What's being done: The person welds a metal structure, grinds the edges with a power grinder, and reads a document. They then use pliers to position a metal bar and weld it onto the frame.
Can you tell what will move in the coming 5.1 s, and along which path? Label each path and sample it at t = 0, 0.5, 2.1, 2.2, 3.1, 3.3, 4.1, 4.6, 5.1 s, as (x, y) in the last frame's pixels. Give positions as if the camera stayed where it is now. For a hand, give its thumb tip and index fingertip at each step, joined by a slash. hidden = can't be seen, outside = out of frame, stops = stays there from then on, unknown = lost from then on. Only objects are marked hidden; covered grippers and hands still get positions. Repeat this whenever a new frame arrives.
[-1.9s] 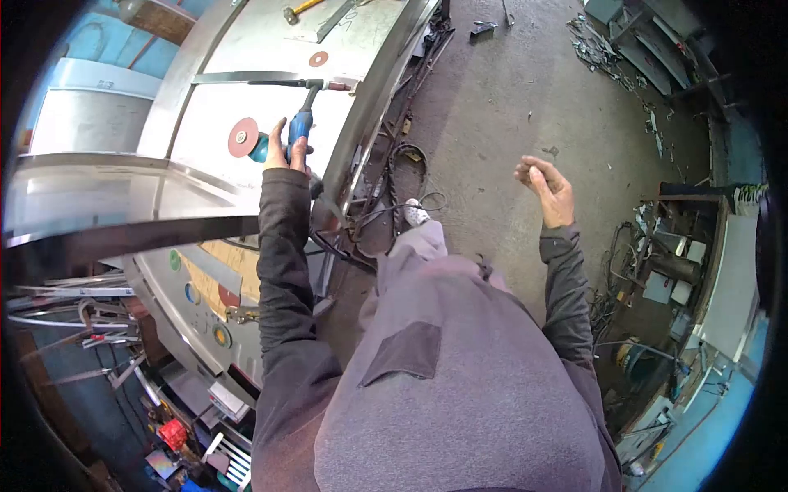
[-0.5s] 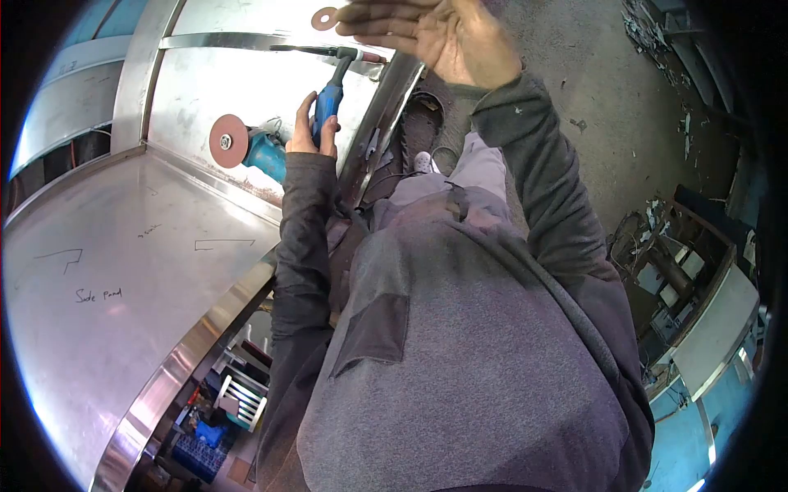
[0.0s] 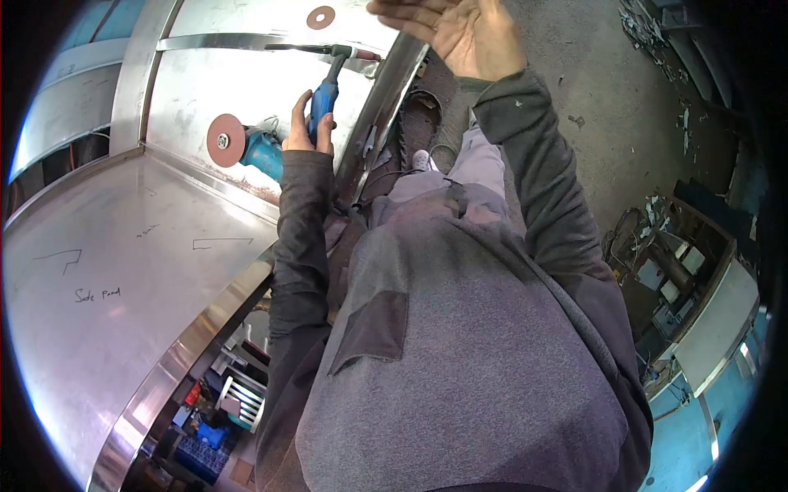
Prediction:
blue-handled welding torch: (325, 97) (319, 101) (346, 3) outside (347, 17) (338, 17) (347, 22) (350, 14) (354, 14)
left hand: (329, 116)/(306, 94) (322, 124)/(293, 102) (315, 42)/(305, 39) (348, 3)/outside (345, 22)/(331, 10) (349, 19)/(334, 10) (340, 25)/(331, 11) (349, 20)/(334, 5) (353, 19)/(338, 6)
right hand: outside (455, 11)/(389, 53) outside outside outside outside outside outside outside

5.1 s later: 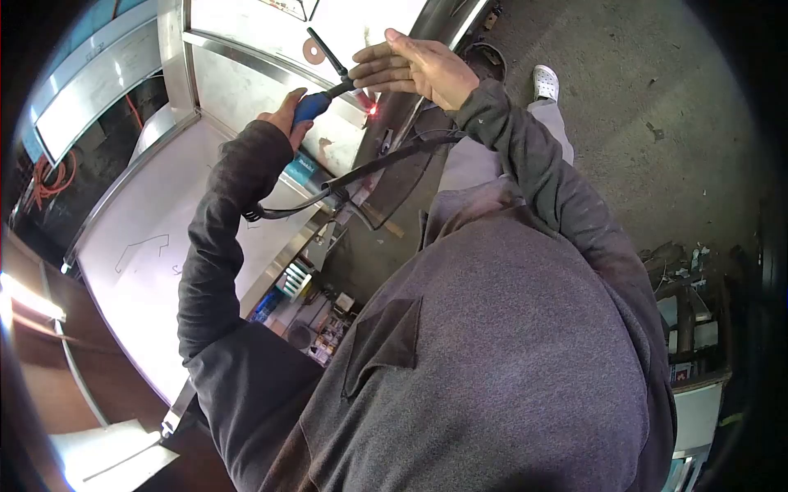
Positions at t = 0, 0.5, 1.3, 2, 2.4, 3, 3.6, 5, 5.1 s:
blue-handled welding torch: (315, 105) (310, 103) (306, 187) (416, 243) (430, 158) (418, 127) (499, 36) (491, 312) (489, 321)
left hand: (310, 123)/(302, 90) (304, 123)/(296, 88) (330, 203)/(314, 184) (459, 271)/(424, 233) (464, 191)/(434, 172) (684, 217)/(684, 215) (559, 279)/(561, 277) (304, 231)/(308, 228) (310, 239)/(311, 235)
right hand: (392, 32)/(360, 58) (366, 43)/(339, 83) (405, 222)/(395, 190) (456, 275)/(451, 248) (485, 188)/(471, 158) (465, 132)/(466, 107) (530, 51)/(533, 30) (490, 327)/(492, 314) (486, 334)/(490, 321)

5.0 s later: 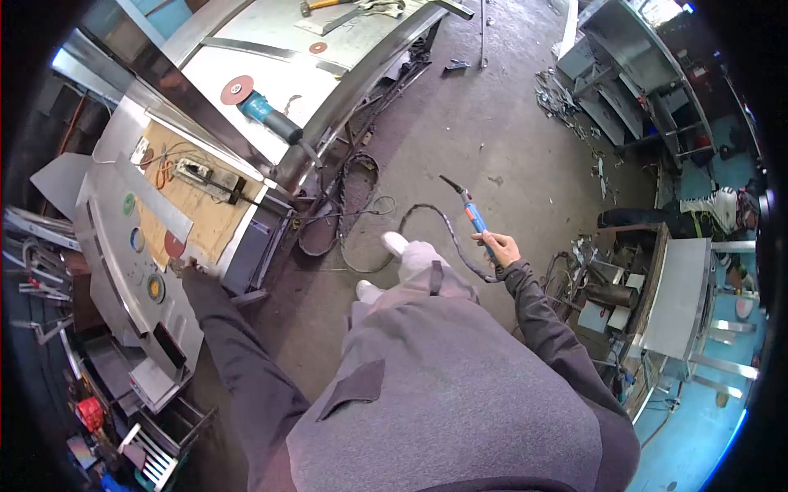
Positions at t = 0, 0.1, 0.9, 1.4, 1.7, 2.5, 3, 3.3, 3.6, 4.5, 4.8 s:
blue-handled welding torch: (474, 214) (480, 210) (492, 155) (381, 186) (365, 216) (443, 176) (448, 158) (440, 145) (389, 45) (344, 31) (335, 37)
locking pliers: (180, 266) (182, 271) (522, 178) (465, 123) (428, 88) (376, 56) (373, 56) (376, 60) (375, 54) (443, 40) (433, 37)
left hand: (193, 259)/(199, 259) (203, 260)/(202, 263) (488, 220)/(476, 206) (393, 192)/(391, 191) (373, 207)/(368, 216) (449, 162)/(446, 181) (455, 144)/(452, 168) (446, 132)/(439, 155) (403, 53)/(381, 37) (341, 32)/(339, 26) (333, 40)/(328, 32)
right hand: (484, 231)/(475, 237) (488, 228)/(479, 235) (503, 210)/(498, 196) (476, 154)/(453, 141) (438, 103)/(420, 87) (388, 67)/(376, 66) (389, 71)/(378, 73) (386, 74)/(379, 77) (385, 70)/(382, 78) (445, 60)/(444, 63) (436, 60)/(431, 63)

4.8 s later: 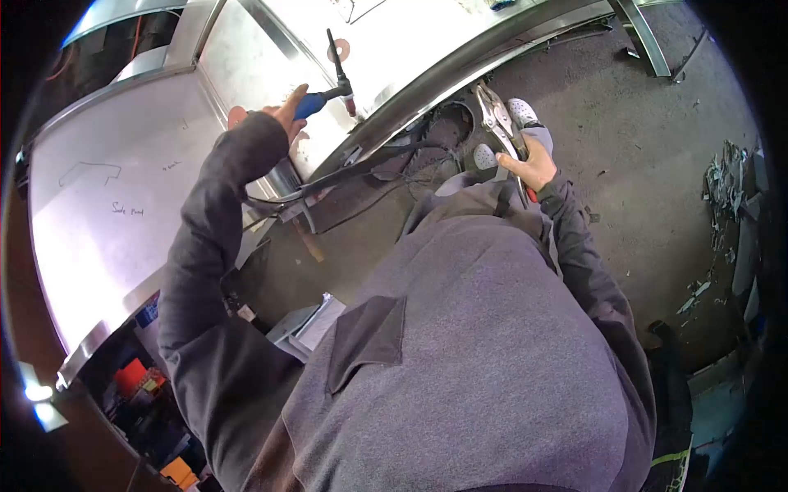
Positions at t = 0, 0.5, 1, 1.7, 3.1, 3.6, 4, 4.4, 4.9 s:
blue-handled welding torch: (311, 103) (332, 103) (327, 100) hidden (278, 222) (353, 88) (321, 91) (357, 70) (346, 151)
locking pliers: (502, 128) (517, 147) (521, 155) (519, 153) outside outside stops
left hand: (301, 123)/(304, 86) (321, 121)/(326, 86) (317, 115)/(323, 84) (316, 125)/(326, 94) (284, 234)/(280, 219) (375, 100)/(327, 103) (343, 100)/(304, 99) (373, 85)/(344, 79) (364, 154)/(347, 149)
right hand: (500, 156)/(505, 141) (507, 169)/(513, 156) (510, 176)/(514, 166) (514, 179)/(513, 171) outside (304, 74)/(299, 95) (368, 19)/(359, 24) (314, 53)/(317, 62) outside

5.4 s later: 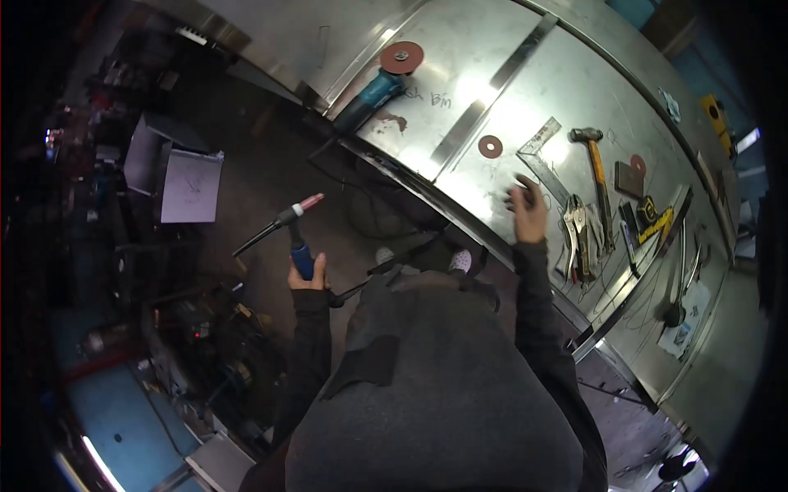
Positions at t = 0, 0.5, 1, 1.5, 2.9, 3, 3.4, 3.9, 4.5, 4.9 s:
blue-handled welding torch: (300, 255) (206, 282) (143, 321) (186, 219) (261, 226) (278, 238) (327, 273) (561, 245) (606, 197) (594, 204)
teal angle grinder: (378, 91) (395, 88) (362, 164) (253, 85) (289, 61) (289, 61) (289, 61) hidden hidden hidden
left hand: (322, 255)/(313, 258) (211, 283)/(190, 280) (145, 314)/(134, 328) (185, 221)/(170, 215) (252, 236)/(255, 220) (266, 253)/(272, 236) (317, 290)/(321, 274) (530, 280)/(561, 249) (600, 219)/(610, 197) (596, 238)/(605, 205)
right hand: (515, 190)/(518, 179) (383, 89)/(423, 94) (352, 165)/(378, 151) (256, 102)/(270, 77) (102, 358)/(102, 351) (123, 391)/(123, 388) outside outside (577, 426)/(590, 426) (612, 400)/(622, 394)

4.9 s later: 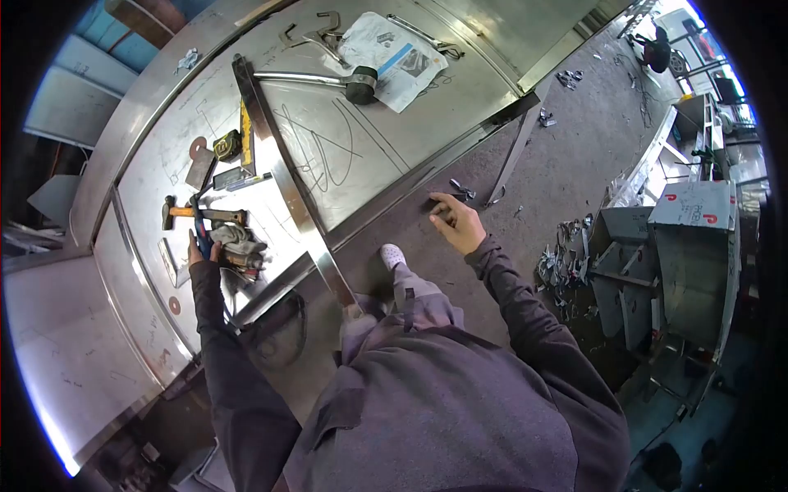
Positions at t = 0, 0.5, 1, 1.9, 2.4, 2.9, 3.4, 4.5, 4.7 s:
blue-handled welding torch: (202, 234) (206, 254) stops
printed paper document: (393, 60) (393, 60) (393, 60) (411, 39) outside (325, 29) (315, 75) (366, 129) (365, 128)
black mallet with steel handle: (330, 81) (330, 81) (330, 81) (330, 81) (330, 81) hidden hidden (419, 29) (444, 35)
left hand: (220, 245)/(195, 231) (326, 368)/(316, 360) (415, 373)/(410, 366) (414, 282)/(406, 281) (392, 9)/(372, 14) (297, 53)/(255, 63) (330, 121)/(298, 134) (361, 172)/(333, 172) (359, 171)/(321, 168)
right hand: (435, 221)/(435, 198) (424, 251)/(407, 233) (447, 192)/(435, 176) (451, 29)/(452, 32) outside outside (429, 34)/(419, 35) (439, 59)/(433, 26) (455, 69)/(456, 33)

